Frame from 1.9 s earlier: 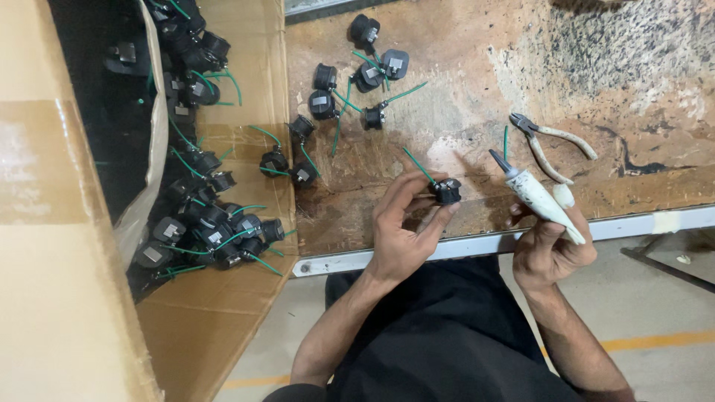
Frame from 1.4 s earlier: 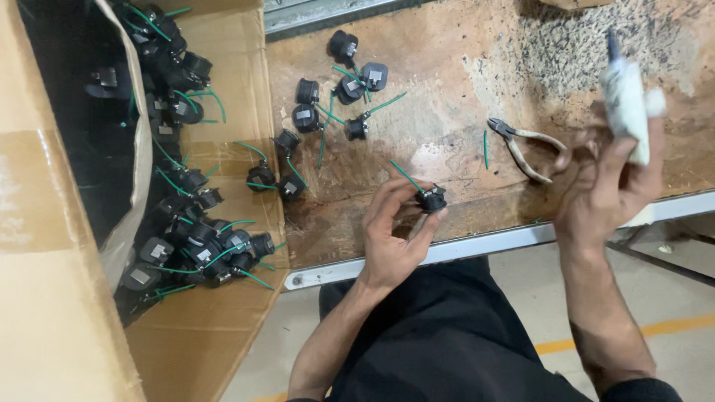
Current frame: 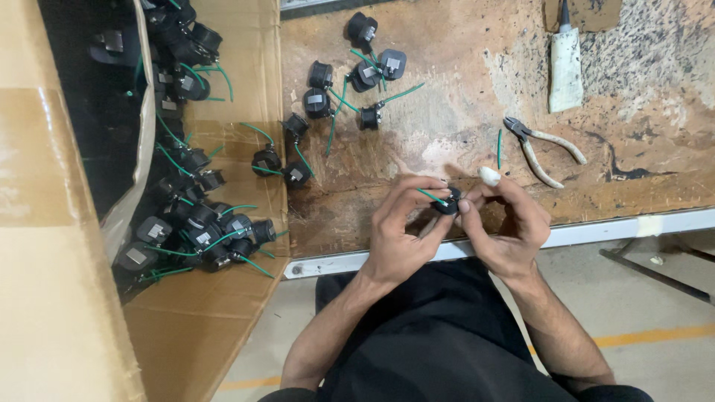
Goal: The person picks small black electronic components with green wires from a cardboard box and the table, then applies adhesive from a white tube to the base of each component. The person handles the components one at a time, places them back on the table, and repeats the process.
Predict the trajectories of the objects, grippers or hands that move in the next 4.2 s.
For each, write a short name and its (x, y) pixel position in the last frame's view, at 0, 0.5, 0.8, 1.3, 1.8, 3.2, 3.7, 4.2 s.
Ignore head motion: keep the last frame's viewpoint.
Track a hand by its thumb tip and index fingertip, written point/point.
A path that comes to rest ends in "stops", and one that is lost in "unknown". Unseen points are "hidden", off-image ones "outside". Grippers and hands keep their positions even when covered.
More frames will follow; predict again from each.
white adhesive tube: (565, 65) (565, 65) (565, 65) (565, 65) (616, 165) (517, 235) (520, 237) (522, 238)
left hand: (452, 212)/(442, 198) (452, 216)/(441, 191) (447, 214)/(437, 183) (436, 211)/(435, 185) (441, 207)/(434, 186) (447, 209)/(443, 190) stops
right hand: (467, 202)/(489, 175) (479, 204)/(501, 185) (469, 206)/(486, 190) (555, 102)/(626, 58) (672, 191)/(638, 166) (549, 238)/(546, 217) (550, 241)/(547, 218) (548, 245)/(548, 227)

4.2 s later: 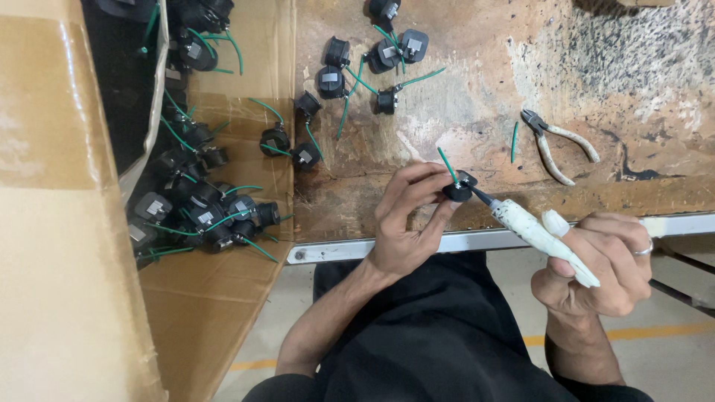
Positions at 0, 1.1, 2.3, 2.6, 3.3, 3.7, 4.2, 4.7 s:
white adhesive tube: (536, 233) (538, 231) (522, 234) (522, 236) (531, 233) (545, 204) (693, 75) (614, 59)
left hand: (456, 200)/(451, 176) (461, 206)/(449, 176) (464, 209)/(450, 176) (463, 208)/(449, 175) (464, 209)/(449, 177) (461, 206)/(449, 177) (443, 203)/(433, 180) (448, 210)/(446, 189)
right hand: (556, 242)/(556, 223) (559, 239)/(559, 219) (542, 245)/(545, 226) (545, 245)/(546, 226) (549, 238)/(549, 221) (581, 208)/(548, 212) (686, 104)/(686, 80) (496, 197)/(505, 174)

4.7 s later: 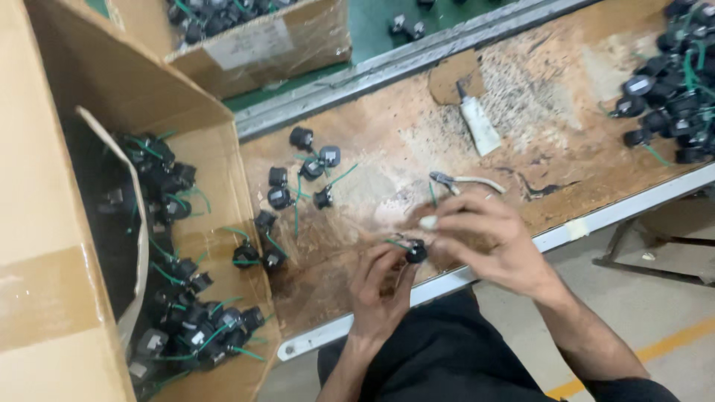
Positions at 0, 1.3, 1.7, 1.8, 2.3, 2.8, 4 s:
left hand: (414, 266)/(402, 249) (458, 316)/(449, 318) (462, 319)/(451, 321) (465, 324)/(455, 321) unknown

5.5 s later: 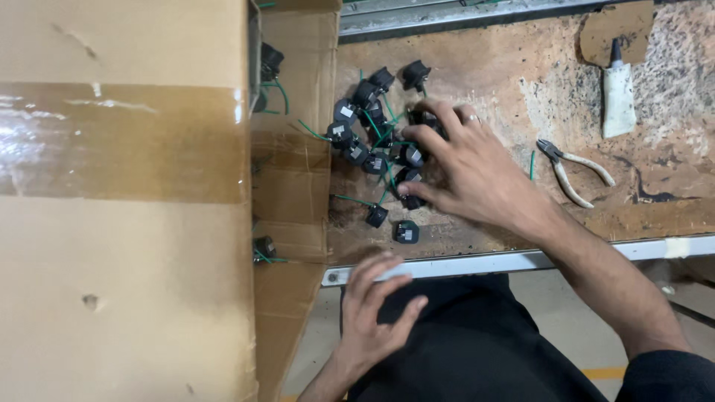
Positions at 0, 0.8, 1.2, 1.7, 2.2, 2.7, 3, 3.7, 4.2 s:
black component with green wire: hidden (462, 244) (495, 255) (501, 230) (491, 220) (492, 210) (496, 205) (512, 248) (504, 266)
black component with green wire: (407, 232) (443, 231) (446, 231) (442, 228) (437, 222) (438, 220) (441, 223) (456, 262) (468, 262)
left hand: (422, 295)/(403, 264) (440, 249)/(430, 210) (435, 243)/(435, 233) (433, 239)/(433, 233) (423, 227)/(425, 211) (430, 222)/(427, 206) (436, 220)/(428, 214) (444, 250)/(438, 245) (445, 250)/(448, 236)
right hand: (405, 191)/(414, 129) (455, 267)/(485, 248) (494, 265)/(502, 241) (485, 235)/(494, 214) (473, 228)/(487, 195) (474, 214)/(484, 190) (478, 208)/(486, 183) (484, 262)/(492, 240) (466, 283)/(476, 254)

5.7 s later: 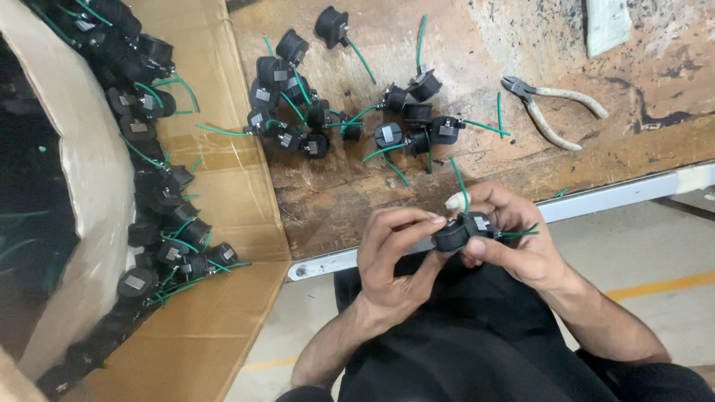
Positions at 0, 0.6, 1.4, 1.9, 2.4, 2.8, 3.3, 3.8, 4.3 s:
black component with green wire: (450, 236) (519, 220) (542, 219) (542, 220) (539, 228) (536, 236) (501, 219) (500, 220) (509, 219)
black component with green wire: (445, 131) (446, 129) (475, 189) (508, 200) (529, 215) (510, 200) (495, 194) (496, 201) (509, 200)
black component with green wire: (418, 142) (418, 142) (418, 142) (418, 142) (421, 158) (423, 158) (452, 188) (454, 114) (454, 98)
left hand: (449, 243)/(439, 219) (433, 197)/(442, 149) (488, 205)/(456, 167) (441, 180)/(420, 135) (427, 175)/(405, 167) (426, 173)/(398, 150) (458, 204)/(433, 169) (453, 197)/(447, 184) (459, 157)/(463, 126)
right hand: (470, 245)/(460, 210) (533, 237)/(506, 201) (505, 212)/(524, 184) (519, 217)/(511, 184) (551, 228)/(519, 194) (496, 235)/(510, 203) (463, 207)/(483, 179) (464, 209)/(484, 190) (468, 202)/(499, 188)

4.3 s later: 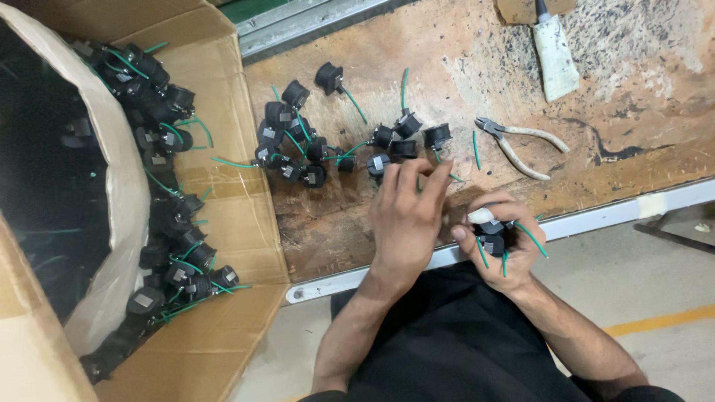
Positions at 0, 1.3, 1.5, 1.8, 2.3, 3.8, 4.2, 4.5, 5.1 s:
black component with green wire: (492, 243) (474, 262) (470, 261) (468, 261) (461, 255) stops
black component with green wire: (437, 136) (390, 183) (406, 183) (413, 192) (426, 223) (431, 228) (430, 228) (431, 227) (426, 231)
black component with green wire: (378, 164) (468, 212) (462, 209) (459, 207) (455, 194) (465, 194) (464, 194) stops
black component with green wire: (403, 148) (403, 148) (403, 148) (403, 148) (403, 148) (397, 186) (396, 193) (407, 204) (432, 211)
left hand: (445, 187)/(446, 160) (400, 198)/(381, 174) (411, 200)/(385, 171) (421, 205)/(401, 170) (454, 232)/(424, 194) (403, 197)/(355, 160) (401, 206)/(379, 177) (422, 214)/(395, 180) (417, 186)/(414, 145)
right hand: (456, 230)/(483, 216) (497, 208)/(449, 225) (490, 206)/(443, 225) (486, 204)/(440, 221) (479, 196)/(435, 184) (490, 194)/(439, 196) (489, 195)/(437, 197) (488, 199)/(440, 192) (487, 196)/(431, 197)

